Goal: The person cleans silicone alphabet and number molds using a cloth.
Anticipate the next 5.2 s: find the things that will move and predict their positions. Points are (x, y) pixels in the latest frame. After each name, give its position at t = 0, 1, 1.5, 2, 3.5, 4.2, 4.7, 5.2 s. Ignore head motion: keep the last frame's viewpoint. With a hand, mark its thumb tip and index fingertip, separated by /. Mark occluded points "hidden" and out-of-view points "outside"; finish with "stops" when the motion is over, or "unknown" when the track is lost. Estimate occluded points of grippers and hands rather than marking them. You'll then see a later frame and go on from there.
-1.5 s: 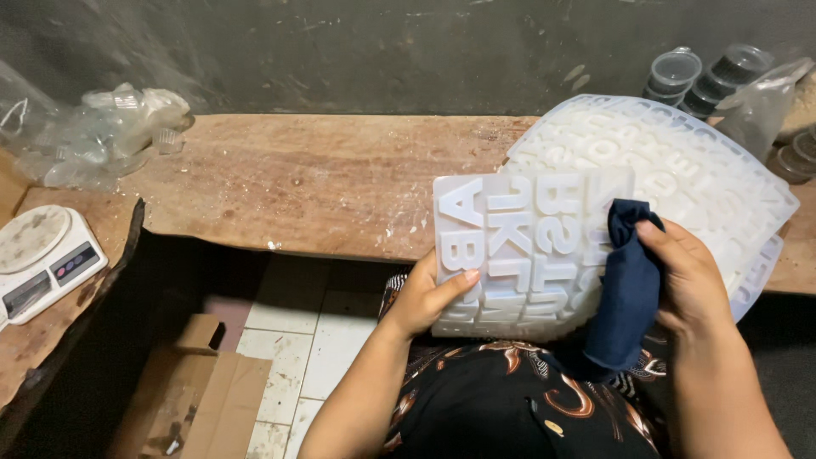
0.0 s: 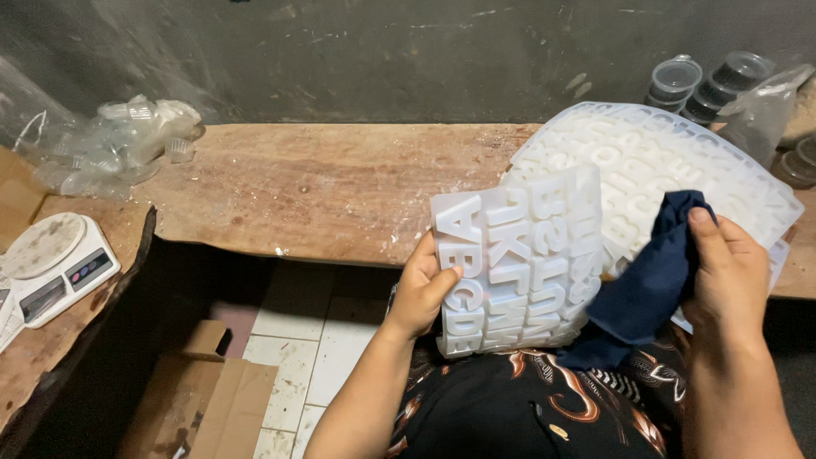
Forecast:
translucent silicone alphabet and number mold: (516, 268) (517, 273) (507, 285) (506, 279) (485, 271) (497, 263) (494, 257) (486, 253)
navy blue cloth: (644, 283) (565, 290) (547, 303) (543, 307) (549, 287) (583, 288) (567, 263) (506, 307)
left hand: (461, 267)/(462, 234) (477, 289)/(482, 246) (478, 277)/(492, 262) (465, 271)/(492, 256) (426, 248)/(477, 234) (435, 253)/(481, 240) (442, 259)/(473, 235) (432, 247)/(456, 219)
right hand: (694, 213)/(688, 224) (547, 253)/(540, 235) (532, 258)/(523, 242) (541, 278)/(529, 261) (546, 260)/(543, 254) (617, 240)/(606, 241) (589, 272)/(591, 250) (506, 321)/(491, 312)

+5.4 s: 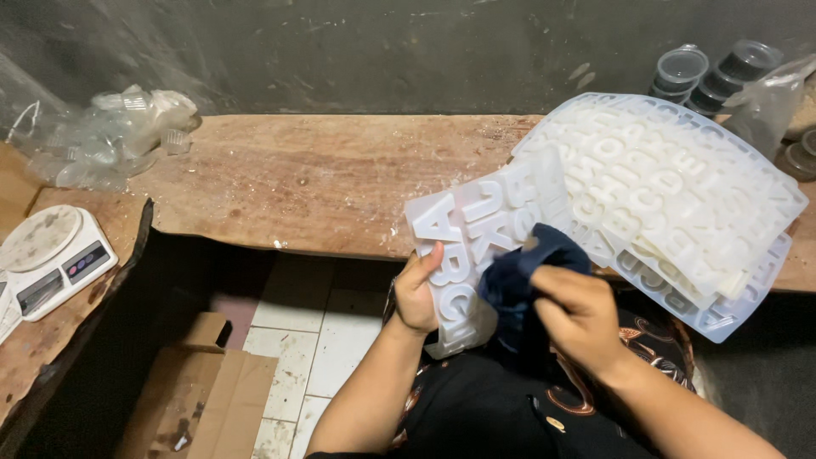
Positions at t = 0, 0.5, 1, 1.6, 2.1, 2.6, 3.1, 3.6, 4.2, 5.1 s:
translucent silicone alphabet and number mold: (485, 255) (475, 293) (498, 233) (477, 239) (474, 202) (488, 211) (500, 231) (502, 208) (515, 228) (518, 236)
navy blue cloth: (525, 287) (526, 231) (520, 281) (525, 282) (498, 244) (517, 266) (557, 223) (517, 258) (609, 273) (587, 295)
left hand: (441, 245)/(460, 220) (478, 290)/(493, 259) (445, 243)/(459, 231) (445, 215)/(463, 205) (453, 173)/(489, 178) (447, 156)/(495, 149) (490, 174)/(523, 180) (460, 173)/(502, 169) (423, 178)/(489, 164) (462, 240)/(473, 220)
right hand: (534, 298)/(517, 284) (485, 270)/(485, 236) (499, 298)/(479, 285) (550, 277)/(545, 254) (482, 291)/(455, 272) (501, 297)/(477, 289) (557, 222)/(562, 184) (505, 302)/(473, 287) (639, 240)/(645, 201) (617, 177)/(589, 178)

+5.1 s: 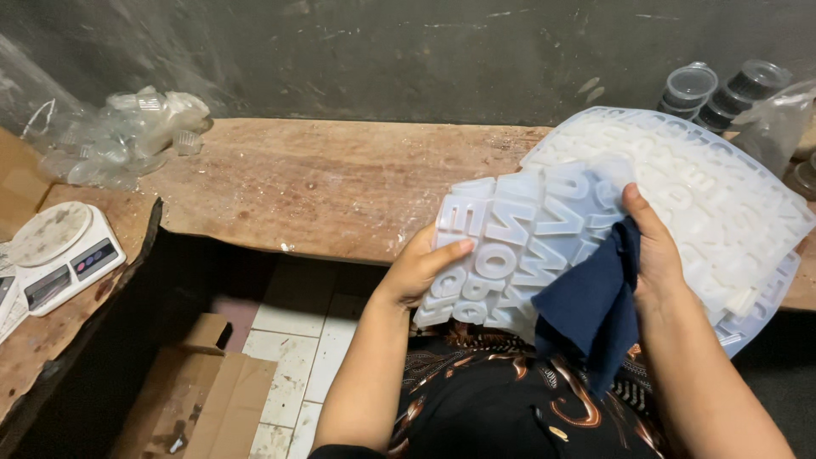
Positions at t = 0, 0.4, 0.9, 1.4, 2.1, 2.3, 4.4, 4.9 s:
translucent silicone alphabet and number mold: (525, 245) (510, 258) (504, 242) (477, 254) (516, 268) (513, 256) (538, 255) (519, 266)
navy blue cloth: (593, 306) (600, 294) (536, 280) (556, 247) (593, 362) (615, 361) hidden (603, 323)
left hand: (470, 247)/(481, 228) (477, 240)/(484, 220) (475, 237)/(483, 217) (484, 251)/(484, 236) (483, 235)/(494, 217) (450, 221)/(463, 202) (443, 214)/(443, 210) (459, 208)/(460, 205)
right hand: (625, 190)/(597, 190) (632, 246)/(652, 207) (519, 316)/(493, 293) (542, 281)/(527, 226) (574, 246)/(548, 222) (575, 236)/(550, 220) unknown

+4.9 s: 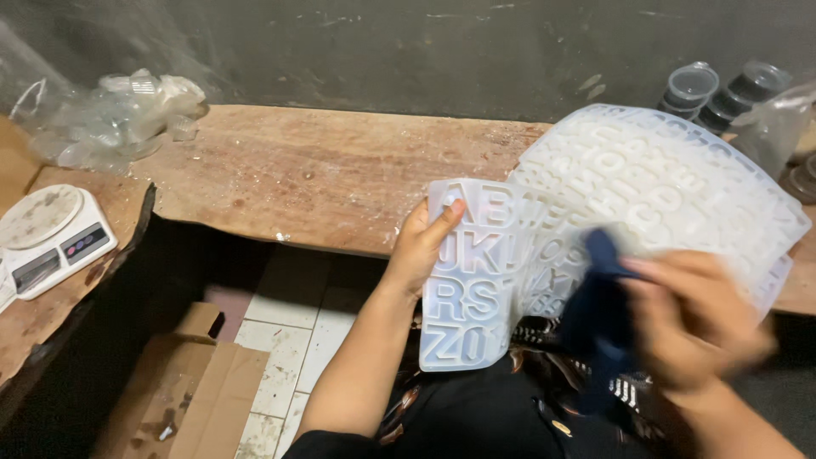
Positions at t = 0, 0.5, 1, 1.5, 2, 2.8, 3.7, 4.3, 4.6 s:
translucent silicone alphabet and number mold: (516, 261) (509, 230) (514, 243) (513, 241) (520, 245) (531, 237) (526, 244) (511, 266) (541, 247)
navy blue cloth: (599, 319) (494, 256) (503, 268) (542, 322) (498, 281) (516, 300) (489, 252) (555, 279) (595, 254)
left hand: (458, 201)/(459, 199) (460, 206)/(461, 204) (459, 208)/(465, 203) (462, 199)/(467, 196) (461, 218)/(490, 217) (487, 249)/(507, 208) (478, 223)/(490, 203) (476, 198)/(519, 189) (477, 225)/(486, 219)
right hand: (605, 261)/(610, 247) (492, 279)/(481, 252) (502, 300)/(498, 266) (533, 269)/(525, 261) (500, 300)/(493, 288) (512, 275)/(508, 252) (487, 282)/(476, 263) (581, 199)/(574, 187) (662, 168)/(661, 153)

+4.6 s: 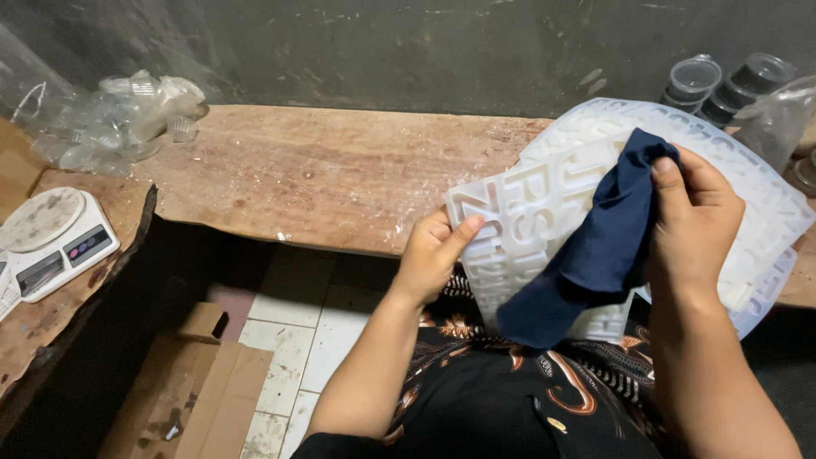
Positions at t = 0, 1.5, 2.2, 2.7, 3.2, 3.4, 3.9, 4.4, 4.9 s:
translucent silicone alphabet and number mold: (542, 242) (526, 269) (521, 274) (512, 268) (490, 271) (485, 270) (492, 273) (496, 235) (503, 233)
navy blue cloth: (597, 249) (564, 301) (562, 295) (546, 284) (515, 287) (515, 288) (513, 290) (516, 302) (519, 276)
left hand: (478, 221)/(486, 215) (491, 237)/(497, 237) (492, 238)/(501, 235) (499, 228)/(512, 224) (478, 211)/(496, 184) (477, 210)/(501, 181) (480, 209)/(513, 199) (460, 201)/(488, 197) (442, 207)/(468, 208)
right hand: (663, 162)/(663, 146) (557, 212)/(550, 193) (558, 214)/(548, 200) (553, 226)/(543, 215) (515, 241)/(510, 228) (512, 237)/(501, 225) (504, 240)/(495, 224) (525, 269)/(513, 254) (537, 253)/(528, 235)

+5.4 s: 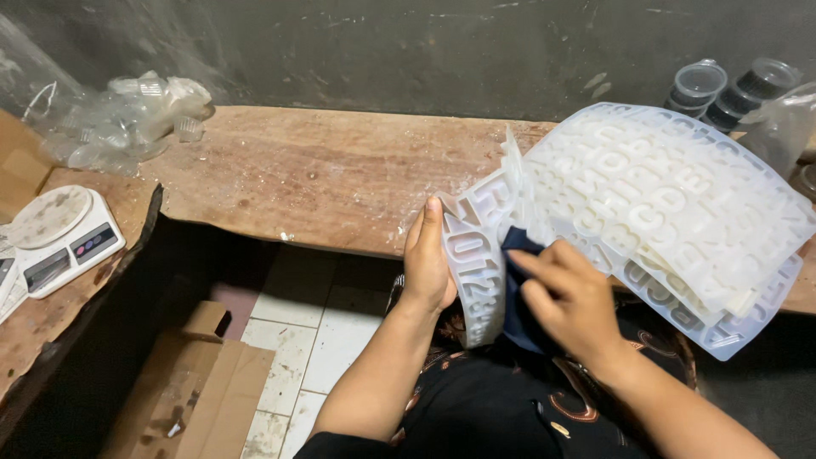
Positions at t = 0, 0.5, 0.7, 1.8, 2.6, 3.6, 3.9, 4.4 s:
translucent silicone alphabet and number mold: (497, 242) (498, 242) (501, 242) (517, 220) (520, 224) (514, 229) (523, 226) (512, 216)
navy blue cloth: (520, 293) (521, 293) (522, 280) (511, 291) (504, 282) (543, 263) (493, 293) (499, 301)
left hand: (438, 204)/(461, 197) (435, 200)/(460, 200) (438, 202)/(466, 202) (465, 218)/(492, 202) (457, 215)/(496, 210) (445, 206)/(482, 193) (445, 210)/(474, 196) (429, 193)/(469, 175)
right hand: (527, 279)/(511, 253) (532, 274)/(519, 255) (535, 264)/(523, 245) (523, 273)/(514, 245) (515, 281)/(498, 255) (565, 249)/(563, 216) (506, 284)/(498, 256) (517, 282)/(502, 258)

